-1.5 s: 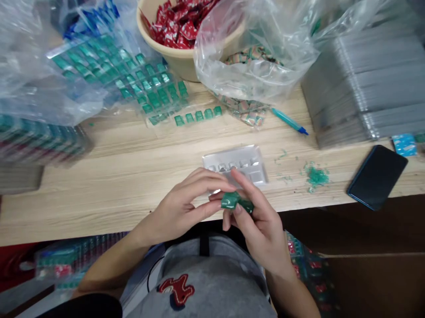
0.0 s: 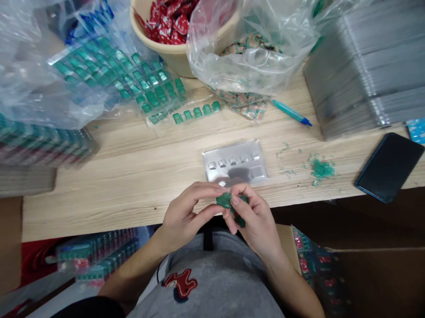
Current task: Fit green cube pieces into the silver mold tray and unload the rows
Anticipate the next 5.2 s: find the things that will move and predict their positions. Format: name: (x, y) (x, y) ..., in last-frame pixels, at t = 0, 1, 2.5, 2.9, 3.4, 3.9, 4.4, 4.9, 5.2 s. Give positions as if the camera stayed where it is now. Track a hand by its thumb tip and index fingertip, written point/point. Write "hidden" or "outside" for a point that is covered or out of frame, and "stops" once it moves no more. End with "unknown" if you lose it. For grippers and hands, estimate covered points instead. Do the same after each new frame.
green cube piece: (224, 201) (212, 165) stops
green cube piece: hidden (241, 195) (231, 206) (229, 198) (223, 194) (214, 201) (218, 201) (222, 173) (219, 162)
green cube piece: hidden hidden (255, 214) (254, 211) (246, 210) hidden hidden hidden hidden
left hand: (220, 208)/(226, 194) (234, 200)/(243, 191) (229, 200)/(222, 207) (220, 196)/(223, 198) (215, 198)/(218, 198) (209, 198)/(223, 195) (207, 198)/(210, 194) (176, 181)/(179, 179) (204, 192)/(210, 192)
right hand: (230, 195)/(229, 200) (235, 206)/(240, 165) (229, 211)/(230, 195) (233, 202)/(237, 194) (234, 197)/(228, 197) (225, 211)/(218, 214) (220, 204)/(216, 194) (224, 175)/(220, 170) (223, 166)/(215, 158)

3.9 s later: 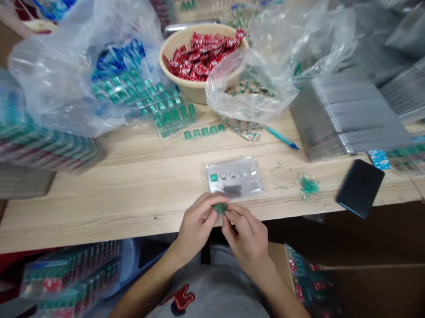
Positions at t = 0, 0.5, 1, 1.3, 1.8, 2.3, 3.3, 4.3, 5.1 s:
green cube piece: (220, 208) (223, 209) (226, 185) (222, 175) (226, 174) stops
green cube piece: hidden hidden hidden hidden (248, 174) (247, 187) (240, 181) (236, 172) (236, 172)
left hand: (214, 206)/(228, 203) (213, 206)/(217, 201) (183, 190)/(187, 188) (208, 202)/(214, 202) (248, 222)/(259, 215) (244, 195)/(248, 182) (224, 206)/(229, 204) (254, 214)/(267, 208) (205, 182)/(217, 175)
right hand: (229, 218)/(224, 220) (224, 212)/(221, 203) (227, 187)/(224, 182) (226, 178)/(218, 171) (228, 167)/(227, 163) (272, 169)/(237, 164) (242, 186)/(237, 175) (284, 145)/(280, 130) outside/(264, 22)

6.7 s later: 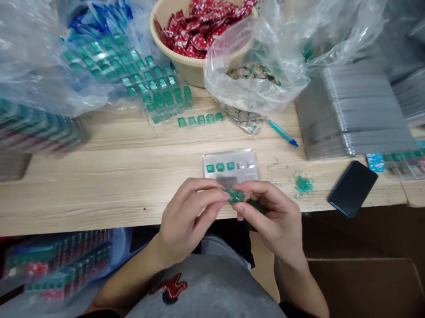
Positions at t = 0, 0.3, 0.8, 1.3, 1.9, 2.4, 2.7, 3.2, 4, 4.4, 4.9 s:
green cube piece: (234, 195) (226, 192) (234, 198) (245, 204) (241, 197) (235, 193) (238, 200) (240, 165) stops
green cube piece: (256, 206) (250, 204) (256, 211) hidden hidden (254, 194) hidden hidden (253, 206) (245, 198) (239, 199)
left hand: (218, 198)/(228, 195) (222, 196)/(223, 190) (227, 203)/(229, 207) (242, 210)/(242, 215) (232, 197)/(233, 204) (222, 192)/(232, 186) (222, 191)/(233, 194) (219, 193)/(225, 190) (248, 205)/(250, 191) (240, 200)/(242, 191) (234, 201)/(237, 196)
right hand: (230, 205)/(231, 189) (231, 201)/(224, 187) (239, 206)/(231, 189) (245, 221)/(245, 205) (244, 205)/(237, 196) (235, 202)/(229, 183) (240, 198)/(230, 196) (237, 168)/(237, 164) (268, 167)/(231, 174) (253, 209)/(246, 183) (241, 210)/(242, 186)

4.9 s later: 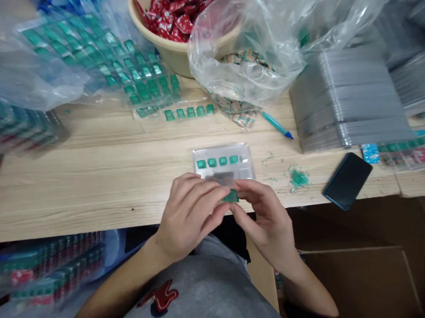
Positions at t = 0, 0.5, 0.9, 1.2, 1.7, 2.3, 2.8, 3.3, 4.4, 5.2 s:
green cube piece: (201, 164) (201, 164) (201, 164) (201, 164) (201, 164) (200, 160) (188, 161) (174, 163) (162, 114) (162, 114)
green cube piece: (212, 163) (212, 163) (212, 163) (212, 163) (212, 163) (212, 161) (219, 160) (187, 165) (174, 112) (174, 112)
green cube piece: (223, 161) (223, 161) (223, 161) (223, 161) (223, 161) (223, 159) (231, 160) (201, 163) (185, 110) (185, 110)
green cube piece: (234, 160) (234, 160) (234, 160) (234, 160) (234, 160) (234, 156) (244, 158) (217, 162) (195, 108) (195, 108)
green cube piece: (230, 196) (225, 201) (216, 203) (249, 171) (242, 162) (244, 155) (252, 157) (234, 161) hidden (204, 107)
clear plastic blister tray: (223, 165) (223, 165) (223, 165) (223, 165) (222, 166) (226, 167) (233, 167) (207, 170) (185, 117) (185, 117)
left hand: (224, 198)/(228, 193) (216, 201)/(226, 203) (211, 199)/(213, 204) (214, 189)/(219, 187) (216, 184)/(214, 188) (216, 181)/(212, 188) (219, 175)/(214, 184) (177, 183)/(190, 180) (183, 123)/(183, 108) unknown
right hand: (233, 207)/(232, 182) (225, 209)/(223, 193) (219, 211)/(215, 197) (248, 174)/(243, 166) (243, 159)/(234, 159) (264, 173)/(272, 150) (237, 186)/(279, 163) (244, 183)/(244, 178) (271, 159)/(268, 145) outside/(277, 19)

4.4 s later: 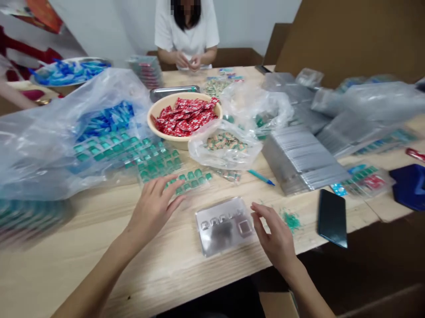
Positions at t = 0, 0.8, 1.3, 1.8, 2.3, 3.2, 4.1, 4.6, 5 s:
green cube piece: hidden hidden hidden hidden (211, 229) (201, 226) stops
green cube piece: hidden hidden hidden hidden hidden hidden (232, 244) (225, 255) (220, 254)
handful of green cube pieces: hidden hidden hidden (242, 105) (232, 222) (250, 230) (241, 248) (239, 253) (238, 259)
right hand: (257, 214)/(251, 204) (244, 105)/(237, 114) unknown

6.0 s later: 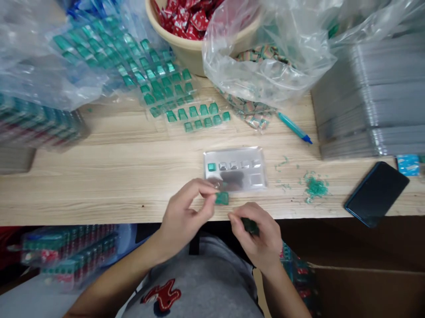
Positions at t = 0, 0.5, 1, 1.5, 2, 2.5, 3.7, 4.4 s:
green cube piece: (222, 198) (222, 205) (228, 206) (232, 210) (224, 171) (221, 163) (222, 165) hidden
green cube piece: hidden hidden hidden hidden hidden hidden (225, 201) (237, 171)
handful of green cube pieces: (250, 226) (251, 220) (252, 214) (263, 206) (246, 184) hidden (248, 205) (260, 186)
left hand: (212, 190)/(216, 194) (214, 197)/(219, 201) (225, 210)/(233, 207) (231, 203)/(225, 212) (209, 179)/(214, 177) (194, 174)/(203, 169) (231, 206)/(226, 200) (237, 175)/(240, 166)
right hand: (230, 211)/(225, 214) (225, 213)/(218, 216) (234, 210)/(232, 215) (239, 205)/(238, 204) (229, 177)/(220, 168) (226, 166)/(219, 159) (230, 206)/(233, 201) (242, 176)/(241, 174)

